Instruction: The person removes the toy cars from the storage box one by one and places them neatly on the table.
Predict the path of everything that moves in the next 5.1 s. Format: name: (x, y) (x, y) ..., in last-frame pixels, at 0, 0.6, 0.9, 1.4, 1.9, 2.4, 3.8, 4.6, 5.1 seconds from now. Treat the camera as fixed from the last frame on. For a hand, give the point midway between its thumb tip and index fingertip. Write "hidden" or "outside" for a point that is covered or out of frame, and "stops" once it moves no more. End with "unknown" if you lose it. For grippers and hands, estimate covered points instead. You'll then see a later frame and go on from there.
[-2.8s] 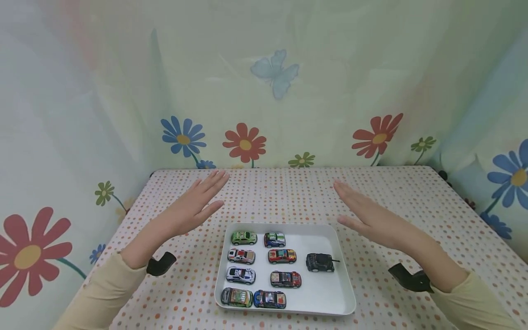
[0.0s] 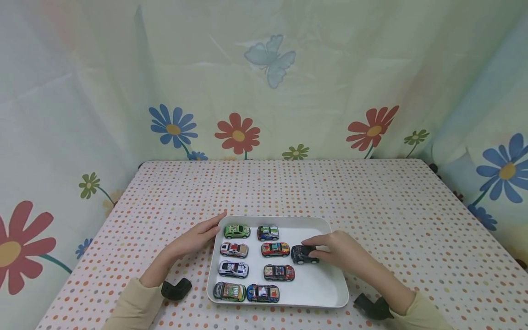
black toy tank: (304, 254) (316, 212) (330, 202) (334, 211) stops
right hand: (318, 250) (332, 209) (346, 198) (349, 206) (347, 207) (345, 202) (299, 278) (296, 273) (296, 271)

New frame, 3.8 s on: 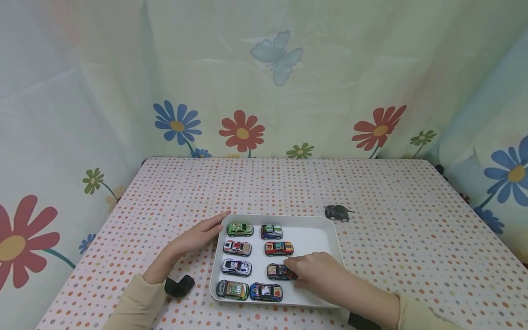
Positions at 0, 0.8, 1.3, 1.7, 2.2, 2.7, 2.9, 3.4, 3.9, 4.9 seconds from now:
black and red toy car: (281, 271) (281, 272) (280, 270) (280, 268) (286, 255) (309, 229) (323, 219) (345, 213) (346, 224) (345, 231)
right hand: (302, 278) (299, 273) (300, 270) (300, 268) (305, 254) (329, 230) (343, 221) (369, 214) (367, 226) (361, 234)

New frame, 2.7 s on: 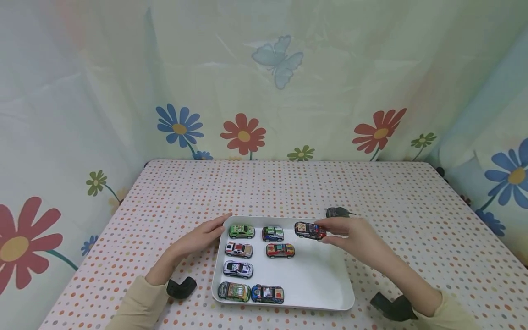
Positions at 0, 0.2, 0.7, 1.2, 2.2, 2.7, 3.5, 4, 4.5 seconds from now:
black and red toy car: (310, 231) (324, 221) (346, 215) (347, 226) (346, 233) stops
right hand: (330, 232) (344, 223) (370, 216) (368, 228) (362, 236) (361, 234) (322, 214) (298, 223) (297, 245)

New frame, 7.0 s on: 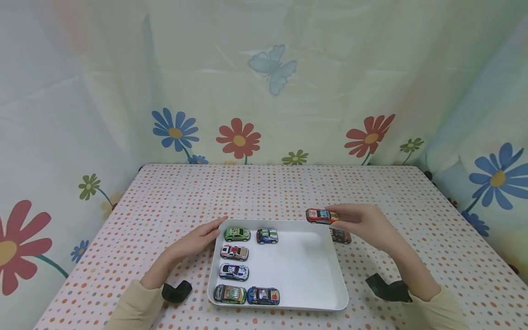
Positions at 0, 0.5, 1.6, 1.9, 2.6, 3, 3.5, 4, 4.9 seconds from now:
red and orange toy car: (322, 216) (353, 228) (347, 254) stops
right hand: (340, 217) (370, 228) (363, 256) (364, 258) (372, 236) (341, 203) (292, 213) (277, 234) (275, 235)

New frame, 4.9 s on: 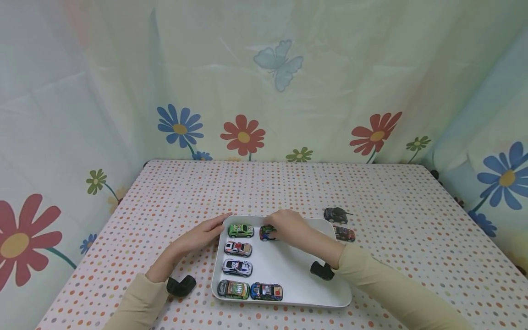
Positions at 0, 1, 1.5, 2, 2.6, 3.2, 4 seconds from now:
blue, green and white toy car: (270, 233) (270, 235) (270, 234) (291, 214) (347, 208) (368, 215) (364, 224)
right hand: (278, 232) (277, 233) (278, 231) (301, 213) (358, 206) (380, 212) (375, 223)

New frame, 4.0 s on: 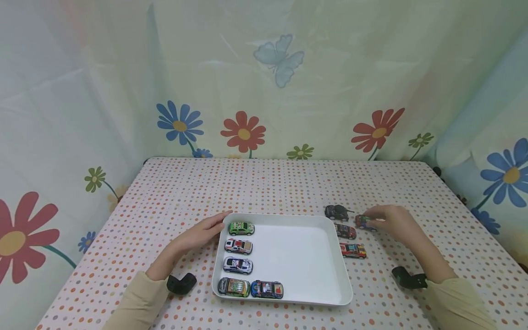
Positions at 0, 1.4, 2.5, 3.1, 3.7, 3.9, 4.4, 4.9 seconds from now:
dark blue toy car: (267, 290) (267, 290) (267, 290) (267, 289) (267, 286) (268, 284) (267, 271) (288, 231)
right hand: (377, 221) (336, 194) (270, 267) (275, 291) (279, 288) (280, 286) (280, 271) (300, 234)

